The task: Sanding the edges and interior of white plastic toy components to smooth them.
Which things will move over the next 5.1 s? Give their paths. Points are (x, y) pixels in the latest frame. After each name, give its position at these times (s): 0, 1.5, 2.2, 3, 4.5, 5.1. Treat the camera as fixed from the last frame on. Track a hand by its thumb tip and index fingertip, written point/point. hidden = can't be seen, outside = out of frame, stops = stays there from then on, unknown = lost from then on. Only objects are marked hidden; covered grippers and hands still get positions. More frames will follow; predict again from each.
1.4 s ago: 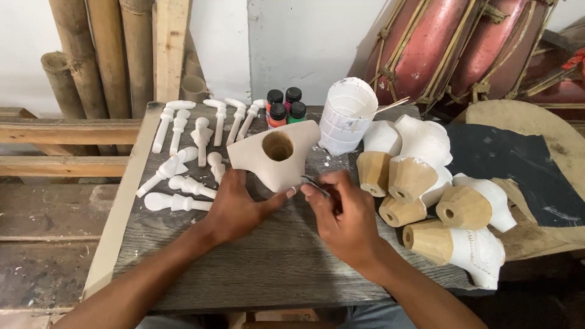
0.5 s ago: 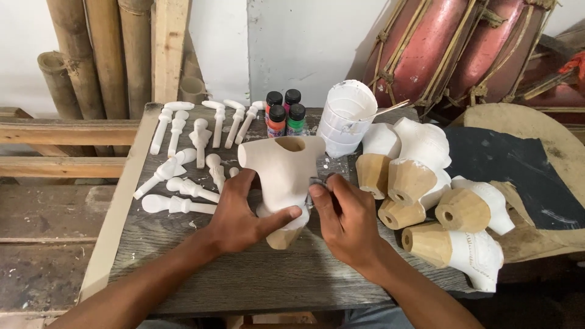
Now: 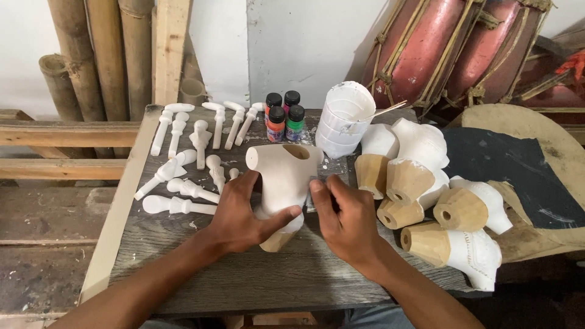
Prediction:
white wooden puppet torso: (283, 183) (283, 175) (282, 172) (282, 173) (272, 184) (269, 192)
small folded gray sandpaper: (314, 190) (315, 185) (312, 190) (308, 193) (306, 195) (303, 197)
left hand: (298, 211)/(269, 194) (299, 209)/(268, 178) (295, 208)/(262, 178) (297, 204)/(266, 153) (288, 207)/(253, 160) (279, 198)/(247, 163)
right hand: (315, 182)/(322, 211) (317, 184)/(321, 206) (314, 190)/(322, 211) (310, 193)/(319, 215) (311, 191)/(317, 214) (306, 196)/(311, 221)

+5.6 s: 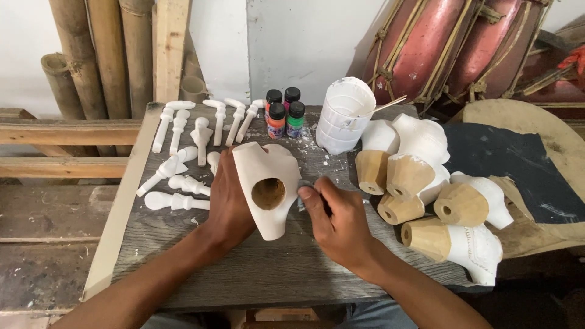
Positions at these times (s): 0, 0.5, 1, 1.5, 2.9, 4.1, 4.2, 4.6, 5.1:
small folded gray sandpaper: (303, 190) (295, 197) (300, 193) (298, 196) (305, 188) (300, 205) (304, 198) (302, 200) (298, 202)
left hand: (277, 192)/(243, 154) (279, 190)/(249, 154) (277, 190)/(250, 152) (279, 187)/(251, 160) (284, 195)/(247, 158) (283, 189)/(260, 161) (290, 189)/(263, 156) (284, 192)/(260, 156) (283, 190)/(259, 158)
right hand: (305, 189)/(312, 213) (295, 203)/(309, 217) (302, 200)/(312, 215) (299, 204)/(304, 217) (308, 191)/(319, 208) (300, 212)/(317, 230) (305, 206)/(317, 224) (301, 209)/(315, 225) (298, 213)/(301, 225)

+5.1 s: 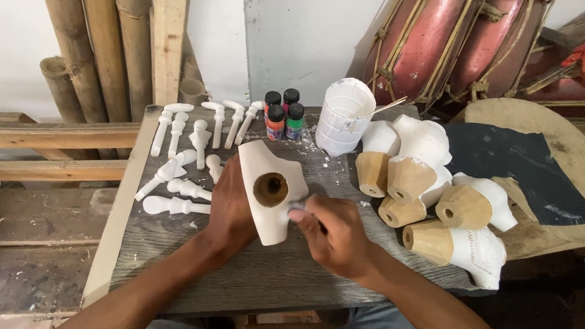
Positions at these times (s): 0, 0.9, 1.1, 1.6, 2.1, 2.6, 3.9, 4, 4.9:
small folded gray sandpaper: (296, 207) (299, 203) (295, 204) (300, 195) (303, 193) (305, 192) (297, 203) stops
right hand: (295, 218)/(299, 230) (299, 213)/(296, 217) (294, 213)/(290, 217) (300, 202)/(315, 219) (305, 199)/(321, 215) (307, 197)/(313, 217) (296, 212)/(317, 228) (292, 217)/(312, 230) (294, 207)/(306, 228)

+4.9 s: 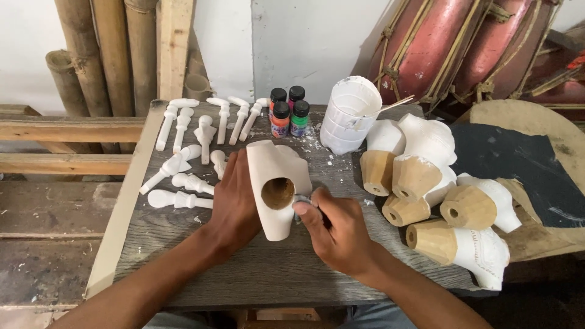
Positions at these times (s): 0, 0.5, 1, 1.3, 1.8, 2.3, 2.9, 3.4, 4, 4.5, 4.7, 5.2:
white wooden puppet torso: (276, 186) (272, 186) (273, 183) (272, 185) (274, 183) (276, 180) (277, 168) (272, 159) (284, 150) (280, 156) (280, 166) (285, 177)
small folded gray sandpaper: (302, 200) (312, 191) (296, 203) (309, 188) (297, 201) (305, 190) (302, 191) (308, 186) (308, 179) (313, 181) (327, 172) (336, 169)
left hand: (282, 187)/(259, 155) (284, 191)/(250, 155) (283, 185)/(256, 153) (281, 194)/(245, 153) (280, 183)/(256, 153) (284, 183)/(261, 147) (293, 198)/(266, 143) (293, 200)/(262, 143) (288, 192)/(269, 151) (289, 197)/(261, 162) (309, 202)/(283, 168) (290, 184)/(273, 157)
right hand: (301, 203)/(312, 224) (313, 191)/(316, 215) (296, 212)/(317, 226) (310, 193)/(319, 210) (298, 210)/(319, 228) (308, 198)/(320, 214) (308, 190)/(313, 211) (312, 187)/(317, 204) (309, 185)/(313, 195) (314, 190)/(313, 188) (329, 181)/(326, 177) (343, 177)/(341, 190)

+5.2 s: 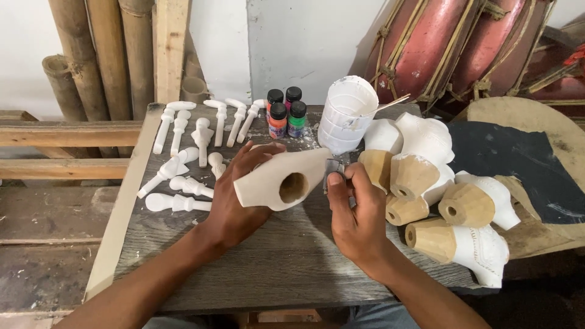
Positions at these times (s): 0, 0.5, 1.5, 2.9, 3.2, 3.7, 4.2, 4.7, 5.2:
small folded gray sandpaper: (333, 169) (333, 166) (318, 179) (328, 169) (318, 174) (336, 165) (328, 170) (342, 160) (331, 165)
left hand: (287, 185)/(269, 158) (283, 184)/(279, 160) (285, 182)/(291, 160) (281, 177)/(285, 157) (280, 180)/(282, 155) (283, 182)/(284, 156) (283, 178)/(284, 156) (283, 186)/(281, 157) (287, 184)/(286, 157)
right hand: (340, 177)/(338, 190) (340, 169)/(339, 195) (319, 182)/(326, 208) (330, 172)/(337, 197) (316, 178)/(324, 199) (341, 168)/(341, 190) (330, 172)/(336, 197) (350, 161)/(348, 187) (336, 168)/(340, 194)

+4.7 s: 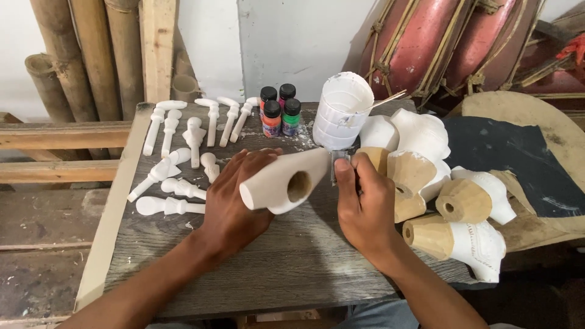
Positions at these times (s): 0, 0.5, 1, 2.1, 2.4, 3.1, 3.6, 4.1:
white wooden puppet torso: (282, 179) (282, 182) (286, 188) (281, 177) (284, 182) (279, 176) (261, 168) (252, 163)
small folded gray sandpaper: (339, 159) (327, 164) (326, 170) (309, 199) (321, 186) (313, 175) (307, 177) (283, 178)
left hand: (278, 186)/(276, 157) (283, 185)/(281, 157) (289, 203)/(275, 163) (295, 214)/(264, 182) (300, 219)/(280, 184) (298, 204)/(267, 169) (257, 157)/(261, 147) (238, 145)/(252, 131)
right hand: (347, 161)/(345, 187) (333, 168)/(338, 194) (331, 174)/(337, 197) (313, 205)/(330, 223) (323, 192)/(322, 203) (312, 180)/(320, 202) (310, 181)/(311, 195) (278, 191)/(289, 192)

